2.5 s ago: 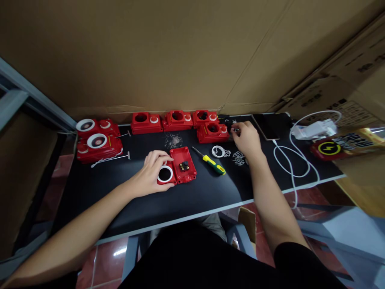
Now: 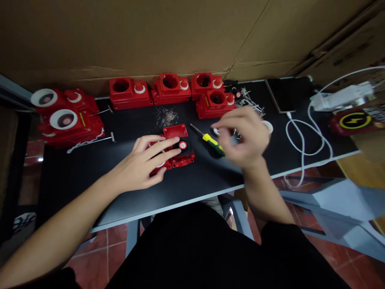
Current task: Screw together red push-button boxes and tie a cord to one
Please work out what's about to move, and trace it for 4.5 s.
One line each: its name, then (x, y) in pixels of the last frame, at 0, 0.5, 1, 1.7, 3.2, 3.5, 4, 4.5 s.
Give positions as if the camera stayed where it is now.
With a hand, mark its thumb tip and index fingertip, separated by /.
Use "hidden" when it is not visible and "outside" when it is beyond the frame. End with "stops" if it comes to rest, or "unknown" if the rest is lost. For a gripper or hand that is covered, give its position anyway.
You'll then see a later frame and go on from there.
red box lid with white ring and button: (156, 161) (159, 155) stops
clear plastic disc: hidden hidden hidden hidden (252, 89) (190, 140) (182, 146) (183, 146)
left hand: (160, 165)/(182, 151) (159, 163)/(172, 152) (160, 160)/(169, 155) (163, 159)/(170, 152) (163, 160)/(173, 156) (164, 162)/(174, 157) (164, 162)/(176, 155) (159, 163)/(166, 142)
right hand: (220, 129)/(210, 128) (236, 111)/(238, 108) (233, 114)/(236, 111) (235, 111)/(240, 105) (252, 93)/(257, 85) (191, 150)/(188, 141) (185, 153)/(183, 147) (189, 152)/(186, 137)

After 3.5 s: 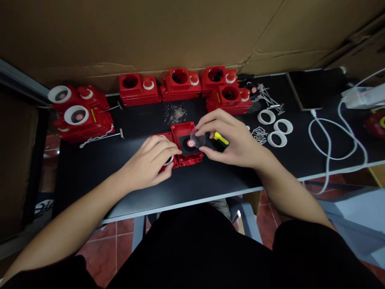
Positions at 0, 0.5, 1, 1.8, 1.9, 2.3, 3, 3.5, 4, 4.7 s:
red box lid with white ring and button: (167, 154) (166, 154) (164, 152) (168, 132) (169, 128) (187, 135) (193, 140) stops
clear plastic disc: (198, 138) (189, 144) (191, 144) (191, 143) (191, 143) hidden hidden hidden hidden hidden
left hand: (171, 159)/(181, 155) (171, 160)/(183, 153) (166, 161)/(173, 139) unknown
right hand: (199, 148)/(196, 139) (193, 152)/(191, 145) (197, 150)/(194, 135) (224, 99)/(233, 116) (222, 99)/(230, 115) (219, 104)/(223, 117) (221, 113)/(225, 123) (220, 117)/(225, 129) (206, 147)/(190, 142) (204, 154)/(189, 147)

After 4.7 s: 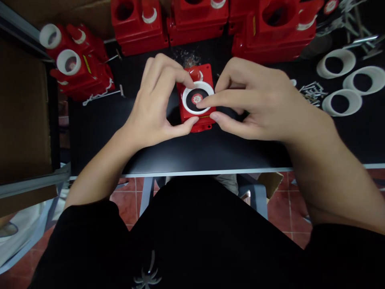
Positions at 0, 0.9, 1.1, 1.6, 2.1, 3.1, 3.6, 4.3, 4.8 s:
red box lid with white ring and button: (197, 96) (199, 94) (200, 93) (201, 92) (201, 93) (197, 94) (186, 101) (189, 96) (185, 95)
red box base: (200, 125) (200, 125) (200, 125) (200, 125) (200, 125) (199, 126) (185, 129) (188, 114) (187, 110)
black disc with red center: (197, 99) (198, 98) (198, 99) (200, 98) (199, 98) (198, 97) (185, 102) (181, 92) (176, 91)
left hand: (209, 130)/(191, 91) (204, 112)/(196, 86) (208, 110)/(197, 93) (205, 112)/(196, 95) (207, 108)/(198, 92) (197, 138)/(180, 70) (182, 133)/(175, 89) (154, 102)/(164, 88) (177, 121)/(169, 52)
right hand: (209, 115)/(194, 108) (208, 109)/(194, 102) (209, 107)/(196, 99) (206, 111)/(197, 100) (210, 101)/(203, 85) (250, 69)/(234, 63) (248, 69)/(238, 51) (271, 46)/(254, 47) (295, 24)/(275, 35)

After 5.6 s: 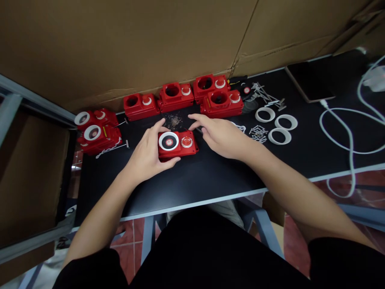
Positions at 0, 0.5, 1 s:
right hand: (203, 132)/(185, 117) (202, 132)/(187, 119) (215, 120)/(205, 120)

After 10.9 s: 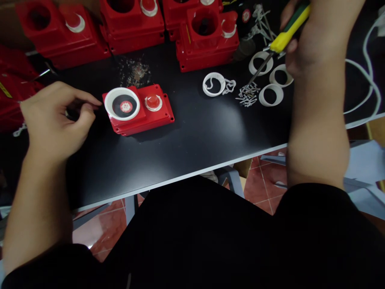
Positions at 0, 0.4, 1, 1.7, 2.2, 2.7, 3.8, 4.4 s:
green and yellow screwdriver: (285, 37) (289, 35) (282, 4) (211, 43) (207, 39) (207, 41) (204, 49) (198, 48)
small silver screw: hidden hidden (231, 86) (167, 86) (158, 80) (157, 80) (157, 86) (154, 84)
left hand: (92, 104)/(101, 105) (92, 106)/(103, 102) (99, 106)/(105, 103) (128, 146)/(104, 84) (131, 140)/(107, 87) (133, 141)/(107, 87) (136, 143)/(115, 90) (133, 141)/(119, 89)
right hand: outside outside outside outside/(222, 16) outside/(214, 22) outside/(217, 24) (224, 8)/(221, 27) outside/(216, 32)

